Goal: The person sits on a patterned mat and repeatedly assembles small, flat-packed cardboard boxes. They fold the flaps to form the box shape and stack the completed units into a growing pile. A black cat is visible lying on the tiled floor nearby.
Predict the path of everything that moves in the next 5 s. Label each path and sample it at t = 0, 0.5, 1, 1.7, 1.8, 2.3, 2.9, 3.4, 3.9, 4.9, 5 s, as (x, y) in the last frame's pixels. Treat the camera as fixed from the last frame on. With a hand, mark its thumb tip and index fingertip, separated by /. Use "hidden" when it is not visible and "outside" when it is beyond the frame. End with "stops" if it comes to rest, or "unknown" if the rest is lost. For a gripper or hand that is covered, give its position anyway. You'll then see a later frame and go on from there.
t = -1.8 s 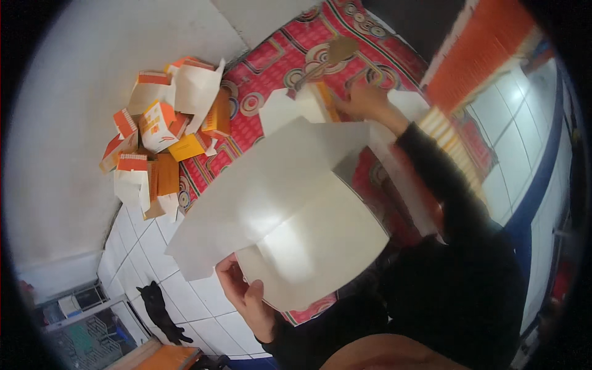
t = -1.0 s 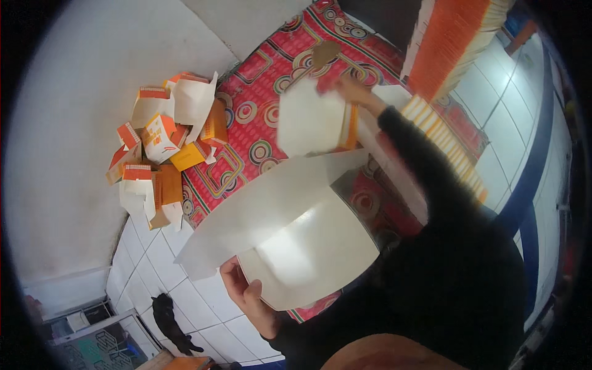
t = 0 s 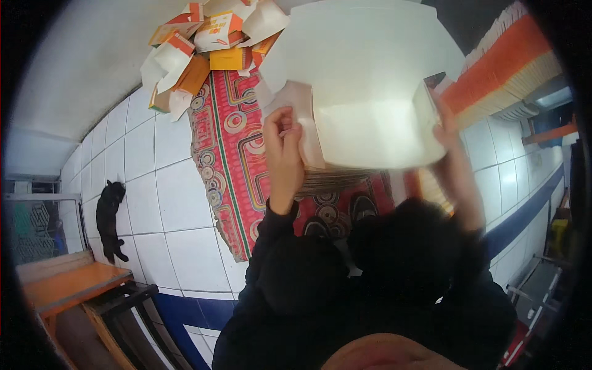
tall stack of nested cardboard boxes: (356, 153) (342, 142) (349, 143) (346, 134) (348, 134) (349, 129) (354, 121) (344, 128) (362, 166) (357, 131) (351, 130)
white and orange cardboard box: (365, 106) (346, 114) (354, 120) (354, 125) (358, 124) (357, 124) (354, 124) (348, 129) hidden hidden hidden
white and orange cardboard box: (264, 20) (264, 20) (264, 20) (264, 20) (264, 20) (264, 20) (276, 19) (122, 56) (396, 120) (364, 114) (356, 113)
left hand: (294, 125)/(291, 110) (286, 131)/(290, 110) (297, 135)/(293, 112) (313, 140)/(297, 114) (313, 141)/(298, 114) (218, 95)/(211, 89) (267, 34)/(262, 34) (40, 160)/(28, 152) (444, 58)/(479, 63) (307, 133)/(307, 118) (301, 133)/(301, 117)
right hand: (441, 124)/(430, 94) (411, 119)/(399, 115) (399, 110)/(389, 114) (398, 101)/(397, 109) (396, 100)/(397, 112) (391, 107)/(401, 115) (383, 141)/(387, 133) (386, 110)/(374, 117) (447, 93)/(410, 81) (425, 93)/(413, 99) (418, 99)/(407, 105)

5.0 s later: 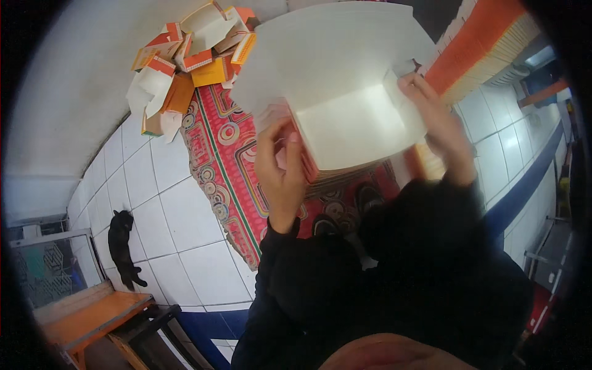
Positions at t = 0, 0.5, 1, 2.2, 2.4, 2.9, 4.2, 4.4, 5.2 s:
tall stack of nested cardboard boxes: (342, 125) (331, 132) (333, 131) (393, 103) (432, 140) (425, 127) (425, 113) stops
white and orange cardboard box: (209, 73) (209, 73) (209, 73) (209, 73) (209, 73) (209, 73) (211, 73) (211, 82) (318, 155)
left hand: (292, 137)/(290, 120) (288, 138)/(281, 118) (284, 137)/(281, 120) (386, 87)/(362, 76) (422, 121)/(408, 110) (148, 247)/(125, 250) (227, 79)/(205, 76) (216, 89)/(194, 94) (299, 180)/(293, 171)
right hand: (405, 81)/(396, 89) (400, 92)/(385, 89) (391, 91)/(390, 92) (433, 77)/(424, 67) (462, 109)/(460, 103) (400, 104)/(404, 85) (320, 98)/(331, 89) (333, 76)/(326, 92) (338, 122)/(331, 112)

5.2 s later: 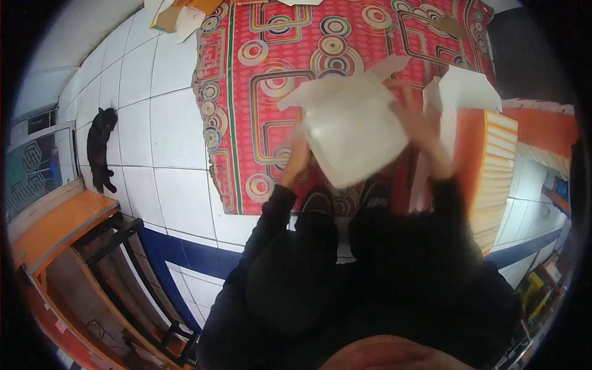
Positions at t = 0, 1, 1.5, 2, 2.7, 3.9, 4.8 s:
white and orange cardboard box: (350, 125) (337, 129) (288, 115) (261, 136) (268, 117) (321, 121) (296, 101)
white and orange cardboard box: outside outside outside outside (336, 56) (321, 110) (293, 97)
left hand: (312, 135)/(310, 121) (311, 135)/(301, 121) (263, 139)/(249, 128) (242, 164)/(228, 156) (252, 142)/(237, 132) (287, 123)/(292, 119) (259, 126)/(253, 115)
right hand: (393, 103)/(389, 86) (369, 109)/(370, 104) (369, 64)/(368, 68) outside (358, 42)/(359, 31) (358, 93)/(359, 83) (377, 21)/(380, 13)

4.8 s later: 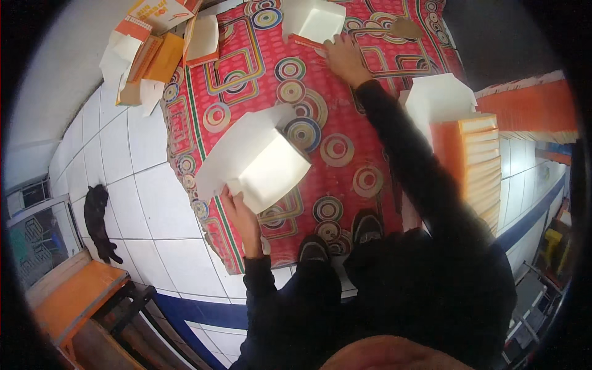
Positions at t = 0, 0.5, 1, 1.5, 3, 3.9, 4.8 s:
white and orange cardboard box: (264, 166) (250, 162) (291, 163) (293, 170) (294, 167) (296, 166) (303, 165)
white and orange cardboard box: (261, 160) (248, 155) hidden hidden hidden hidden hidden
white and orange cardboard box: (314, 23) (314, 49) (287, 143) (289, 154) (294, 161) (295, 162) hidden
white and orange cardboard box: (201, 40) (201, 40) (201, 40) (201, 40) (201, 40) (183, 60) (299, 161)
left hand: (237, 195)/(229, 185) (229, 190)/(221, 182) (261, 175)/(258, 162) (262, 178)/(264, 165) (261, 182)/(265, 170) (184, 92)/(179, 87) (253, 190)/(248, 176)
right hand: (324, 53)/(325, 43) (344, 43)/(347, 35) (318, 107)/(321, 94) (319, 128)/(320, 117) (325, 129)/(326, 124) (362, 124)/(364, 123) (355, 114)/(352, 103)

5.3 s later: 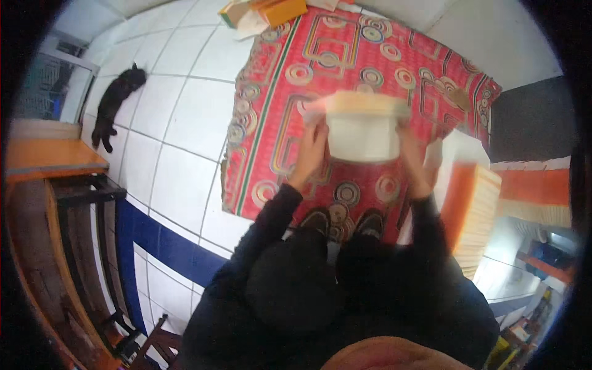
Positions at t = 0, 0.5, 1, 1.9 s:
white and orange cardboard box: (361, 132) (360, 139) (359, 137) (346, 167)
white and orange cardboard box: (361, 125) (362, 135) (360, 131) (346, 162)
left hand: (326, 127)/(323, 117) (324, 124)/(325, 118) (329, 121)/(326, 115) (253, 38)/(245, 32)

